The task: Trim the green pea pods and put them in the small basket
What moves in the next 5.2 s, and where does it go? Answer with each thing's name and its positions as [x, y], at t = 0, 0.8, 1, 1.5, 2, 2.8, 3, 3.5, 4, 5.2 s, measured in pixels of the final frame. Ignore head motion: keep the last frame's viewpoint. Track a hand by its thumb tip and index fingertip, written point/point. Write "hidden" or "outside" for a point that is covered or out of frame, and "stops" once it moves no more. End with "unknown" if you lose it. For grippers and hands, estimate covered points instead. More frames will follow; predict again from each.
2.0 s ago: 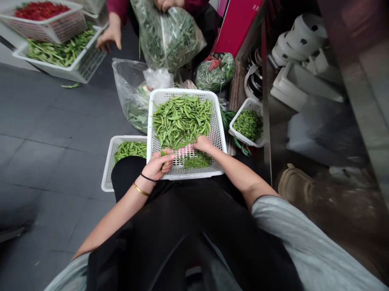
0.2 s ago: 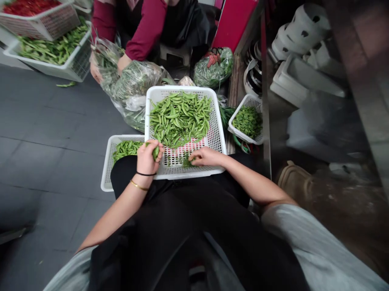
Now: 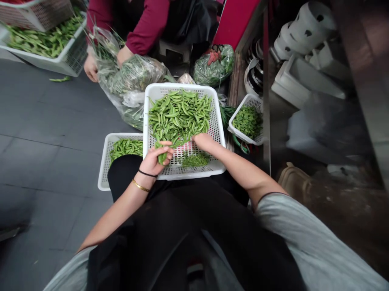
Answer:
handful of green pea pods: [162, 154] [174, 159] [178, 168] [178, 170] [154, 157] [174, 167] [175, 166] [169, 159] [155, 158] [177, 175]
left hand: [167, 148]/[168, 145] [180, 156]/[171, 156] [188, 170]/[183, 165] [187, 172]/[187, 174] [161, 150]/[161, 153] [183, 169]/[182, 169] [185, 166]/[183, 167] [179, 160]/[176, 158] [165, 156]/[164, 157] [186, 175]/[184, 171]
right hand: [197, 142]/[195, 142] [185, 165]/[187, 166] [185, 183]/[189, 185] [190, 169]/[192, 167] [198, 160]/[200, 155] [185, 162]/[186, 164] [185, 161]/[188, 163] [187, 162]/[188, 162] [194, 161]/[198, 162] [186, 188]/[189, 189]

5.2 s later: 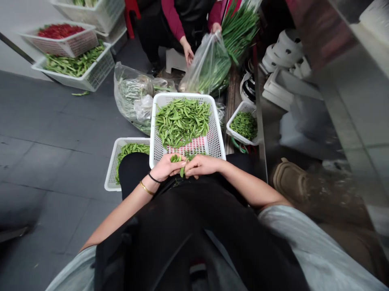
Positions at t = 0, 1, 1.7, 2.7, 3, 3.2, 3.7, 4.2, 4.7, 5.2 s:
handful of green pea pods: [179, 163] [169, 154] [162, 154] [172, 155] [167, 153] [162, 149] [181, 157] [159, 139] [160, 153] [166, 153]
left hand: [187, 163]/[185, 162] [177, 149]/[176, 153] [175, 150]/[171, 152] [179, 148]/[175, 152] [177, 148]/[173, 150] [175, 152]/[173, 146] [187, 164]/[182, 163] [159, 138]/[162, 137] [170, 149]/[163, 153] [177, 149]/[174, 149]
right hand: [187, 174]/[189, 177] [181, 153]/[184, 159] [186, 142]/[187, 142] [191, 147]/[193, 151] [188, 154]/[187, 145] [183, 160]/[185, 161] [188, 158]/[189, 163] [191, 137]/[188, 134] [201, 141]/[201, 142] [188, 147]/[191, 150]

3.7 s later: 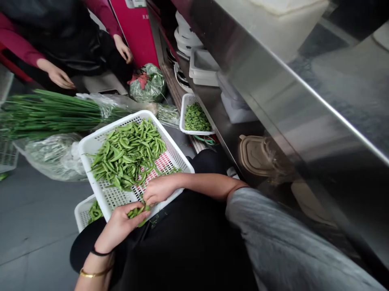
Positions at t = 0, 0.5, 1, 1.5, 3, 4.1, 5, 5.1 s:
handful of green pea pods: [139, 212] [93, 217] [104, 232] [119, 218] [111, 219] hidden hidden hidden
left hand: [149, 215]/[144, 218] [90, 218]/[98, 208] [113, 220]/[111, 226] [128, 206]/[129, 203] [126, 213]/[122, 210] [66, 234]/[71, 228] [137, 214]/[140, 209] [134, 216]/[137, 212]
right hand: [148, 205]/[154, 208] [151, 167]/[146, 165] [163, 165]/[165, 164] [150, 182]/[157, 182] [142, 203]/[149, 200] [152, 173]/[154, 171] [141, 220]/[148, 220] [142, 190]/[151, 193]

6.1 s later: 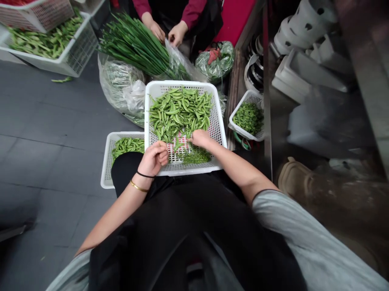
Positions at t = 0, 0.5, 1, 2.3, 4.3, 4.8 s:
few green pea pods: [163, 154] [178, 151] [178, 160] [142, 163] hidden hidden
left hand: [166, 148]/[165, 149] [187, 154]/[184, 153] [186, 159]/[182, 159] [143, 158]/[149, 152] outside outside
right hand: [189, 142]/[194, 140] [185, 142]/[187, 146] [183, 169]/[185, 172] [198, 152]/[192, 140] [189, 156]/[193, 150] [190, 150]/[194, 143]

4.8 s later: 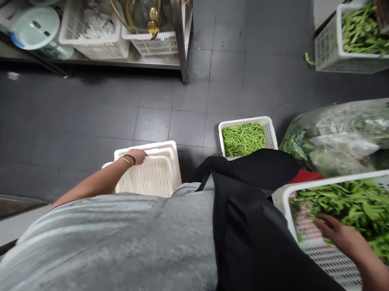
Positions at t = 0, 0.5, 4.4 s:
small white perforated basket with a hole: [140, 176] [150, 100] hidden
large white slotted basket: [152, 163] [152, 163] outside
left hand: [142, 161]/[146, 159] [151, 66]/[141, 61] outside
right hand: [311, 221]/[311, 220] [303, 218]/[301, 216] [302, 223]/[297, 219]

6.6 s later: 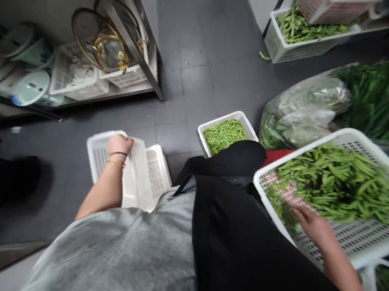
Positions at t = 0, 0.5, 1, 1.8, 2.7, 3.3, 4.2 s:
few green pea pods: hidden hidden hidden [313, 202] [316, 202] [337, 189] [315, 200]
right hand: [295, 211]/[293, 208] [338, 215]/[330, 209] unknown

